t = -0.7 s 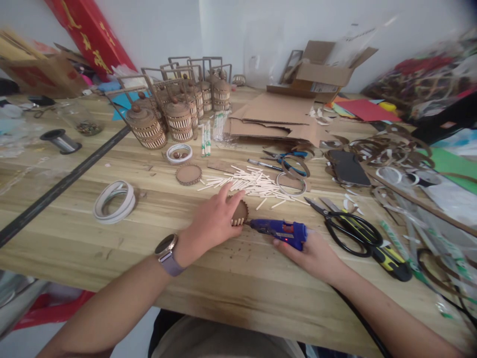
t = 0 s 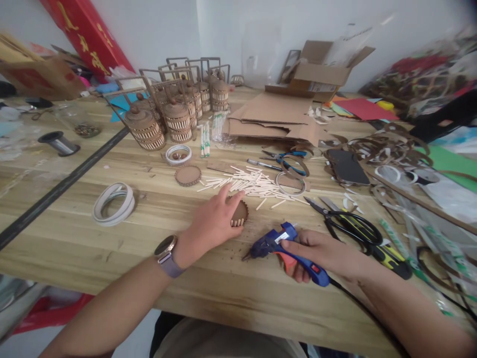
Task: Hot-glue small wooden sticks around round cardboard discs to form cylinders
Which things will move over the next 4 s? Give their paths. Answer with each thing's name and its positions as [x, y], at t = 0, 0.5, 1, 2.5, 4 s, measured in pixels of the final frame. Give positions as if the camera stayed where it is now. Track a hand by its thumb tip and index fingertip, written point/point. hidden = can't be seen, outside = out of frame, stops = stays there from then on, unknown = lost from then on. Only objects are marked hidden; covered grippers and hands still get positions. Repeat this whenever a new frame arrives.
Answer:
blue hot glue gun: [282, 242] [281, 246] [281, 246] [281, 246] [292, 226]
small wooden stick: hidden hidden [256, 211] [244, 222] hidden

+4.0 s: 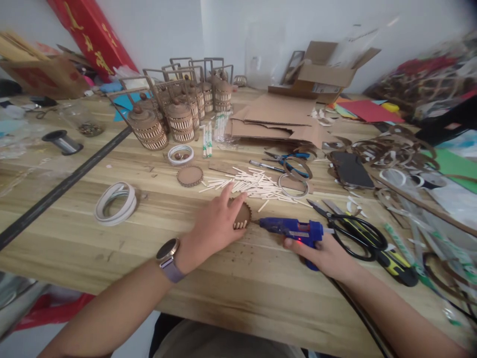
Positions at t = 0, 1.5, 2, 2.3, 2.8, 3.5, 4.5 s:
blue hot glue gun: [295, 230] [288, 238] [298, 221] [287, 247] [284, 253] stops
right hand: [281, 241]/[284, 243] [274, 245]/[273, 246] [283, 229]/[282, 238] [284, 249]/[289, 273] [278, 212]/[277, 217] [257, 220]/[253, 220] [251, 223]/[250, 226]

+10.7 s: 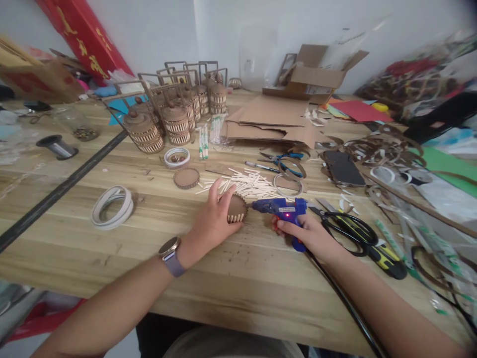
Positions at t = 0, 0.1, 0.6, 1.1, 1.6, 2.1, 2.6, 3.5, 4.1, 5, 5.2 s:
blue hot glue gun: [286, 210] [285, 209] [287, 208] [288, 213] [289, 222] [283, 226] [280, 226] [279, 227] [278, 227] [276, 243] [272, 241]

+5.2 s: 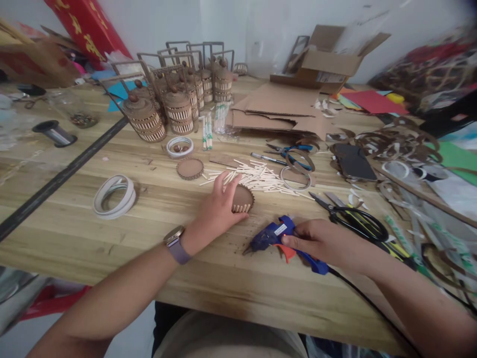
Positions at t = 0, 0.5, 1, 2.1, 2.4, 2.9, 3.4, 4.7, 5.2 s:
blue hot glue gun: [280, 235] [281, 239] [281, 239] [281, 239] [281, 239] [281, 239] [281, 239] [300, 205] [292, 217]
small wooden stick: hidden hidden [271, 190] [251, 208] [250, 208] [249, 209] [250, 210] hidden hidden
right hand: [275, 241]/[298, 260] [275, 195]/[272, 200] [277, 195]/[275, 198] [254, 209]/[253, 209] [252, 208]/[253, 211] [251, 207]/[253, 210] [261, 204]/[264, 203] [286, 217]/[287, 217] [280, 225]/[275, 221]

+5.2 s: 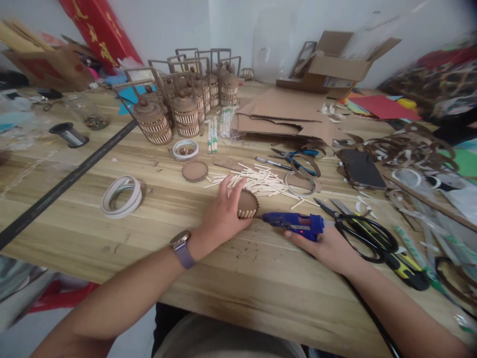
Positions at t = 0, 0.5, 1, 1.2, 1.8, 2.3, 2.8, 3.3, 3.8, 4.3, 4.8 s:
blue hot glue gun: [297, 223] [295, 224] [294, 223] [294, 223] [298, 230] [296, 238] stops
small wooden stick: hidden hidden hidden hidden hidden [298, 204] [289, 198] [258, 212] [256, 213] stops
right hand: [284, 231]/[279, 227] [282, 231]/[274, 225] [282, 230]/[274, 226] [282, 230]/[275, 225] [293, 239]/[290, 247] [306, 214]/[317, 228] [290, 198]/[290, 202] [260, 212]/[257, 212] [259, 213]/[258, 214] [259, 213]/[257, 215] [276, 211]/[281, 211]

